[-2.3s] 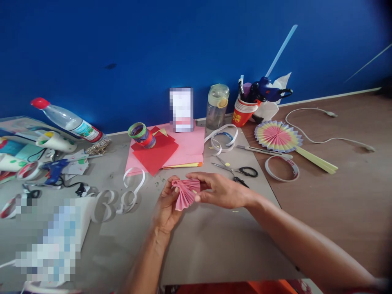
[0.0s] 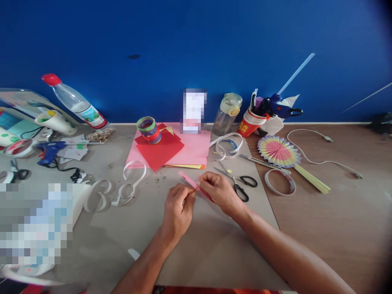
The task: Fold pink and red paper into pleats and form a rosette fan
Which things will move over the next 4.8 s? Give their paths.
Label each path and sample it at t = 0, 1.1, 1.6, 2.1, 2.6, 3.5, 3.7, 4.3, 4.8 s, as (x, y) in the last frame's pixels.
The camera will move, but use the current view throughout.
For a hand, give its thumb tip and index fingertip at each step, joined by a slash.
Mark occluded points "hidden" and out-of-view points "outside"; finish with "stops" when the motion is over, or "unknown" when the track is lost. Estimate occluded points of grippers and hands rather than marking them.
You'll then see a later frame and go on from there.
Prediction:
pink, red and yellow pleated paper fan: (195, 186) (201, 198) (205, 204) (202, 208) (199, 208) (202, 204) (201, 211) (203, 203) (198, 210)
left hand: (193, 193)/(198, 196) (192, 192)/(191, 190) (194, 193)/(196, 186) (194, 193)/(196, 187) (190, 191)/(195, 193) (193, 191)/(195, 195) (194, 193)/(197, 198) (191, 191)/(190, 193) (190, 190)/(188, 192)
right hand: (198, 182)/(201, 188) (199, 182)/(201, 187) (197, 184)/(197, 188) (208, 175)/(200, 169) (204, 191)/(197, 193) (206, 190)/(204, 195) (205, 192)/(207, 195) (203, 190)/(203, 194) (200, 189)/(197, 194)

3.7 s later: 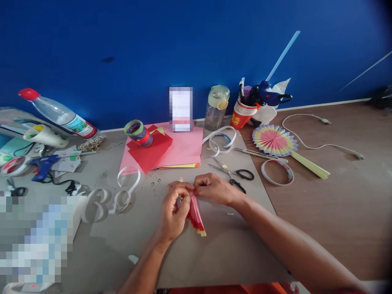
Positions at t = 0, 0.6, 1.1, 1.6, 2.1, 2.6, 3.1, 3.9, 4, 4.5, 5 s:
pink, red and yellow pleated paper fan: (195, 212) (197, 205) (191, 213) (191, 213) (194, 207) (190, 211) (184, 198) (188, 200) (187, 201) (190, 211) (192, 219)
left hand: (187, 195)/(190, 200) (183, 193)/(183, 195) (183, 192)/(180, 195) (182, 193)/(179, 195) (182, 194)/(181, 197) (180, 195)/(176, 197) (183, 197)/(187, 198) (186, 195)/(186, 200) (185, 195)/(185, 200) (183, 199)/(183, 203) (180, 200)/(187, 201)
right hand: (198, 192)/(201, 195) (197, 190)/(197, 195) (192, 191)/(188, 196) (196, 196)/(194, 203) (194, 191)/(194, 198) (196, 192)/(194, 198) (192, 195)/(191, 201) (193, 194)/(190, 200) (192, 195)/(190, 201) (190, 194)/(185, 196) (189, 194)/(184, 196)

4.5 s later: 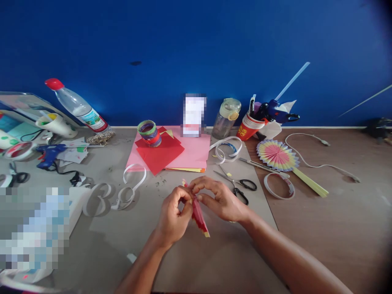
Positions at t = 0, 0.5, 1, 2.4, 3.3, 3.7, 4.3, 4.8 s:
pink, red and yellow pleated paper fan: (198, 212) (199, 220) (202, 223) (194, 189) (194, 200) (196, 210) (199, 201) (193, 184)
left hand: (191, 200)/(191, 204) (188, 201)/(196, 202) (194, 204)/(199, 204) (186, 202)/(191, 208) (186, 197)/(191, 200) (185, 197)/(187, 199) (189, 197)/(192, 201) (193, 197)/(197, 199)
right hand: (200, 196)/(195, 197) (197, 196)/(192, 198) (201, 199)/(194, 202) (207, 190)/(207, 194) (202, 186)/(197, 184) (196, 207)/(186, 183) (201, 191)/(200, 196) (200, 195)/(196, 198)

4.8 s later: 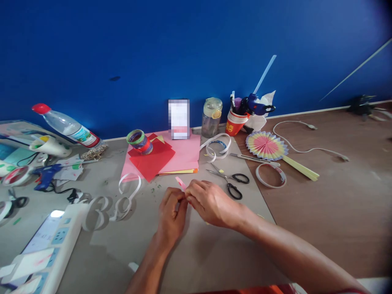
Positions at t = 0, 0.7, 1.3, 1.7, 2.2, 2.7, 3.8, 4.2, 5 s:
pink, red and yellow pleated paper fan: (183, 186) (194, 199) (196, 193) (197, 191) (194, 190) (194, 190) (192, 190) (192, 191) (193, 195)
black-handled scissors: (230, 180) (230, 180) (229, 186) (252, 210) (234, 264) (222, 255) (212, 235) (212, 237) (212, 230)
right hand: (189, 197)/(187, 200) (204, 186)/(200, 181) (237, 191)/(229, 178) (251, 214)/(246, 202) (251, 260)/(231, 247) (242, 268)/(216, 244) (223, 237)/(212, 233) (222, 240)/(210, 234) (213, 239)/(205, 234)

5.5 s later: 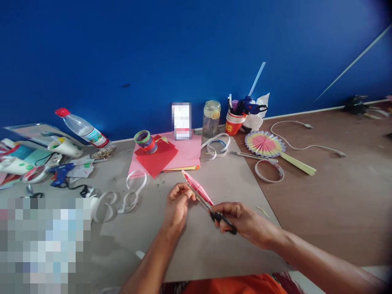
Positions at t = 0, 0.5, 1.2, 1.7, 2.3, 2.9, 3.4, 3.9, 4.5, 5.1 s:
pink, red and yellow pleated paper fan: (198, 188) (201, 181) (202, 179) (195, 178) (185, 179) (185, 180) (183, 176) (184, 180) (182, 180) (185, 183)
black-handled scissors: (214, 213) (240, 178) stops
left hand: (191, 191)/(189, 192) (178, 182)/(177, 178) (192, 188)/(190, 184) (198, 191)/(195, 179) (185, 184)/(190, 184) (189, 190)/(189, 187) (190, 189)/(191, 188) (189, 188)/(190, 189) (189, 188)/(189, 188) (186, 188)/(190, 186)
right hand: (216, 221)/(209, 217) (246, 181)/(237, 176) (207, 174)/(207, 177) (198, 170)/(199, 175) (194, 181)/(196, 181) (194, 179)/(196, 182) (194, 177)/(196, 182) (190, 182)/(192, 185) (188, 184)/(191, 186) (185, 186)/(188, 191)

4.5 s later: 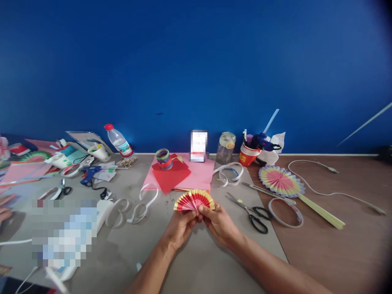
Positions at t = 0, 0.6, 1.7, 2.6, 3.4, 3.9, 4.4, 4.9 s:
pink, red and yellow pleated paper fan: (194, 201) (197, 204) (199, 198) (193, 192) (206, 202) (209, 199) (211, 198) (195, 189)
left hand: (198, 210)/(198, 210) (196, 209)/(199, 209) (198, 204)/(199, 205) (180, 196)/(181, 199) (190, 201)/(190, 201) (194, 203)/(190, 201) (197, 205)/(192, 207) (186, 199)/(180, 197)
right hand: (198, 206)/(200, 209) (196, 208)/(197, 213) (201, 198)/(202, 206) (205, 197)/(210, 205) (210, 192)/(211, 193) (213, 189)/(214, 190) (214, 188)/(215, 190) (214, 197)/(210, 193)

